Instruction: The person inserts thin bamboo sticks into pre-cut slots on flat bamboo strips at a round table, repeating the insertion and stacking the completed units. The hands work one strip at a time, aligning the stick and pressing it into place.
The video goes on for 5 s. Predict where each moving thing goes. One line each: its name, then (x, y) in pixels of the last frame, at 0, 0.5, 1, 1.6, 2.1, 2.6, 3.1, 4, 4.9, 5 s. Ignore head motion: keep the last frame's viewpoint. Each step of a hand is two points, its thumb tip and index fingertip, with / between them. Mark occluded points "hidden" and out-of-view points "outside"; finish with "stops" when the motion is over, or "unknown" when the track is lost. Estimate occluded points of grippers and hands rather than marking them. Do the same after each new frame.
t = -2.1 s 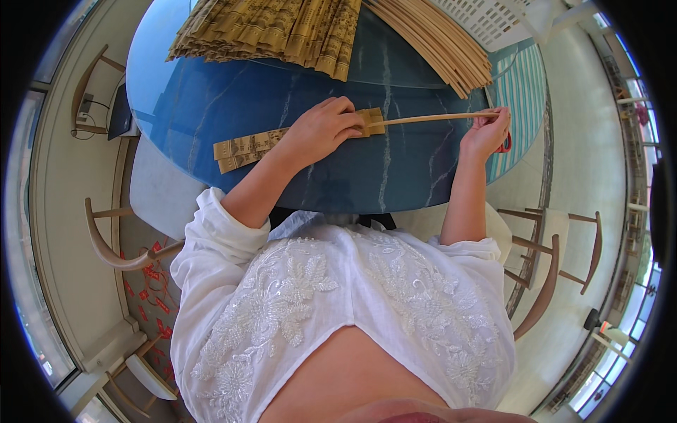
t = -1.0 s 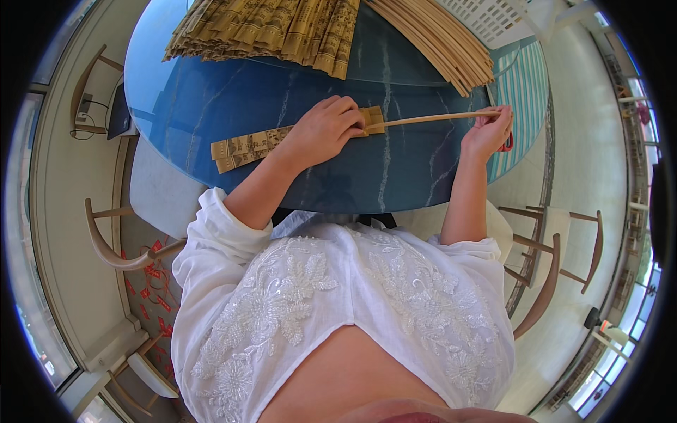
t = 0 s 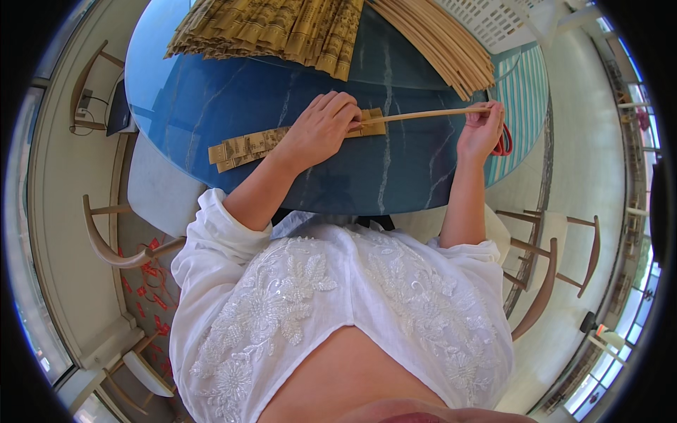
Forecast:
thin bamboo stick: (425, 114) (420, 104) (422, 105) (385, 109) (383, 114) (379, 127) hidden hidden hidden hidden
thin bamboo stick: hidden hidden hidden hidden hidden hidden hidden (428, 109) (411, 101) (400, 102)
left hand: (355, 123)/(355, 117) (344, 106)/(337, 105) (345, 106)/(335, 110) (349, 108)/(338, 112) (348, 111)/(339, 112) (367, 128)/(359, 128) (345, 110)/(336, 111) stops
right hand: (502, 103)/(488, 108) (484, 95)/(470, 97) (486, 94)/(474, 98) (422, 99)/(411, 100) (415, 110)/(401, 105) (384, 134)/(379, 126) (453, 97)/(462, 89) (511, 111)/(502, 112) (469, 93)/(456, 92) (449, 93)/(436, 92)

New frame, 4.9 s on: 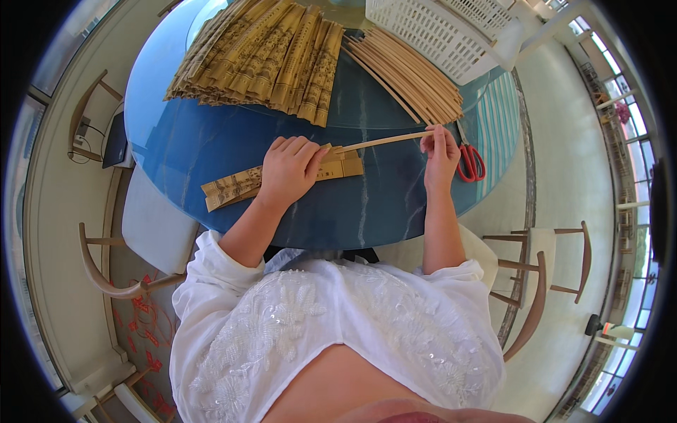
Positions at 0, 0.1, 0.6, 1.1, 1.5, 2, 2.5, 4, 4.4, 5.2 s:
printed tan paper sleeve: (264, 174) (267, 173) (315, 155) (362, 130) (354, 126) (361, 127) (371, 130) (371, 136) (316, 69) (309, 64)
thin bamboo stick: (385, 141) (375, 142) (393, 134) (440, 132) (432, 128) (433, 127) hidden hidden hidden hidden
left hand: (324, 150)/(316, 154) (325, 151)/(317, 155) (322, 148)/(316, 148) (288, 128)/(290, 121) (279, 125)/(283, 114) (279, 125)/(286, 117) (292, 133)/(308, 136) (315, 147)/(322, 155) (284, 108)/(296, 109) (296, 101)/(275, 79)
right hand: (438, 127)/(426, 128) (419, 129)/(408, 130) (417, 126)/(407, 134) (466, 130)/(454, 140) (461, 126)/(447, 135) (446, 123)/(433, 124) (449, 125)/(449, 121) (436, 124)/(441, 109) (434, 123)/(437, 108) (417, 128)/(426, 119)

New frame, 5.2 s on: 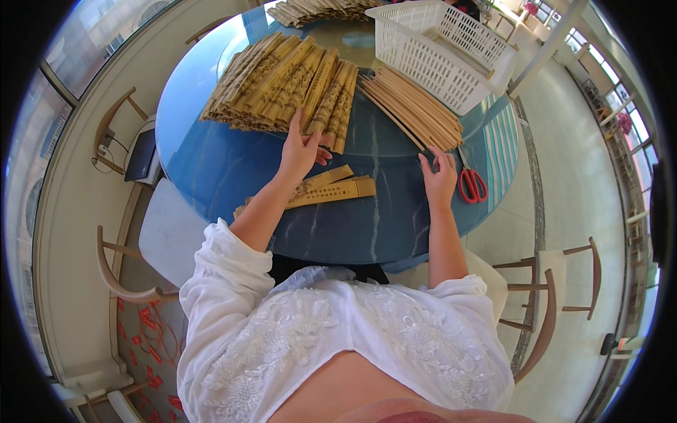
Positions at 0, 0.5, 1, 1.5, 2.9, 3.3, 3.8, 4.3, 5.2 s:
thin bamboo stick: (391, 117) (391, 117) (394, 120) (421, 143) (409, 177) (409, 177) (406, 175) (398, 169) (417, 172)
printed tan paper sleeve: (299, 188) (299, 188) (299, 192) (299, 191) (297, 202) (296, 201) (296, 202) (298, 201) (309, 200)
left hand: (317, 132)/(299, 112) (331, 164)/(333, 155) (325, 205)/(324, 186) (309, 198)/(307, 179) (347, 200)/(348, 187) (347, 199)/(345, 189) (347, 192)/(344, 188) (343, 184)/(340, 178) (338, 189)/(331, 188)
right hand: (423, 156)/(431, 148) (419, 157)/(425, 146) (426, 153)/(430, 152) (481, 162)/(475, 160) (475, 158)/(468, 158) (474, 158)/(467, 158) (468, 155)/(460, 154) (440, 150)/(433, 153) (472, 156)/(464, 160)

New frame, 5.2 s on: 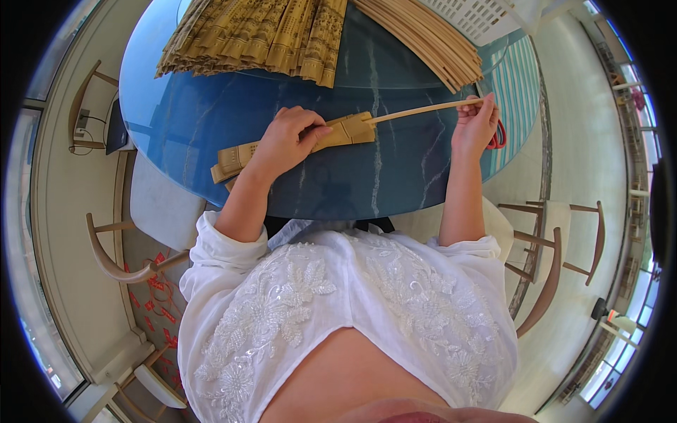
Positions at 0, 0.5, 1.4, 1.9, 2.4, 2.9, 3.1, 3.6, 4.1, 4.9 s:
thin bamboo stick: (426, 108) (427, 109) (382, 114) (383, 116) hidden hidden hidden hidden hidden hidden
thin bamboo stick: hidden hidden hidden hidden hidden (408, 44) (411, 47) (441, 80) (433, 110) (411, 100)
left hand: (328, 130)/(321, 129) (327, 130)/(320, 129) (333, 125)/(324, 125) (337, 125)/(329, 125) (341, 127)/(334, 127) (324, 119)/(318, 120) stops
right hand: (493, 96)/(483, 99) (498, 101)/(486, 98) (398, 110)/(391, 106) (389, 119)/(380, 119) (384, 126)/(376, 128) (442, 92)/(447, 85) (447, 94)/(453, 87) (510, 113)/(500, 110) (509, 111)/(498, 115) (465, 87)/(451, 84)

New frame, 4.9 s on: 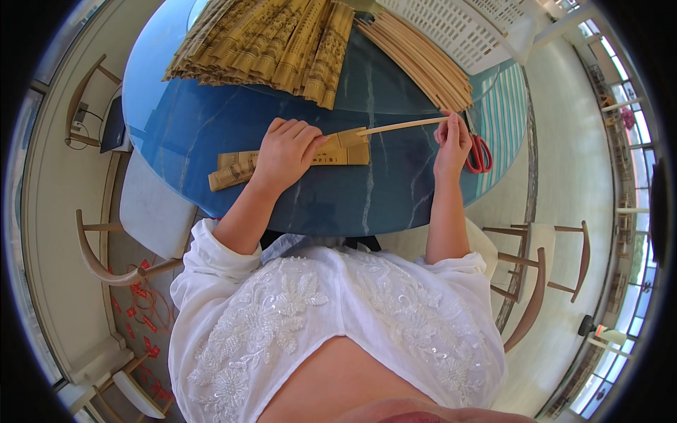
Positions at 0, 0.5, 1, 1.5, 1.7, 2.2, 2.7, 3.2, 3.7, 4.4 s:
printed tan paper sleeve: (290, 151) (290, 154) (292, 151) (303, 121) (312, 131) (314, 127) (304, 130) (298, 147) (291, 151) (311, 126)
thin bamboo stick: (404, 125) (371, 136) (369, 128) hidden hidden hidden hidden hidden hidden hidden
left hand: (324, 138)/(316, 139) (326, 138)/(320, 139) (320, 135)/(314, 133) (229, 135)/(236, 142) (239, 154)/(240, 153) (244, 153)/(244, 144) (227, 151)/(229, 143) (220, 168)/(223, 164) (214, 172)/(214, 167) (239, 186)/(249, 182)
right hand: (455, 114)/(442, 111) (391, 131)/(380, 131) (375, 128)/(361, 127) (381, 89)/(363, 94) (392, 101)/(374, 105) (399, 100)/(376, 102) (401, 106)/(365, 110) (387, 120)/(353, 124) (360, 129)/(345, 126) (398, 90)/(380, 83)

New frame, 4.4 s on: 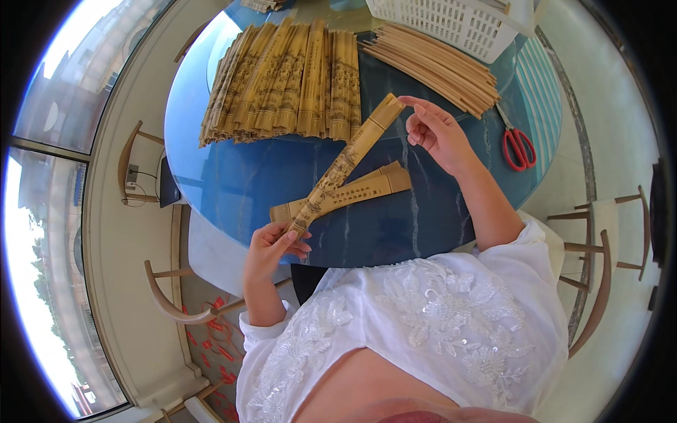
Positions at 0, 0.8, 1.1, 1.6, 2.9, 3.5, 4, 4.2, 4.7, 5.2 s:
printed tan paper sleeve: (345, 164) (320, 80) (319, 84) (319, 84) hidden hidden hidden hidden hidden hidden
thin bamboo stick: hidden hidden hidden hidden (438, 80) (438, 83) (438, 97) (439, 100) (429, 110) (429, 119)
printed tan paper sleeve: (338, 197) (338, 197) (338, 197) (338, 197) (333, 205) (321, 184) (326, 210) (322, 206) (316, 206) (311, 212)
left hand: (291, 231)/(301, 225) (314, 124)/(324, 136) (324, 138)/(333, 144) (328, 213)/(322, 197) (291, 220)/(292, 213) (291, 223)/(288, 218) (290, 228)/(289, 222) (295, 225)/(292, 220) (287, 212)/(286, 209) (363, 210)/(362, 195)
right hand: (417, 107)/(399, 104) (449, 97)/(452, 88) (447, 99)/(452, 91) (453, 92)/(459, 91) (421, 107)/(416, 114) (417, 111)/(412, 109) (413, 126)/(407, 125) (414, 122)/(406, 124) (405, 133)/(399, 132) (402, 139)/(396, 142)

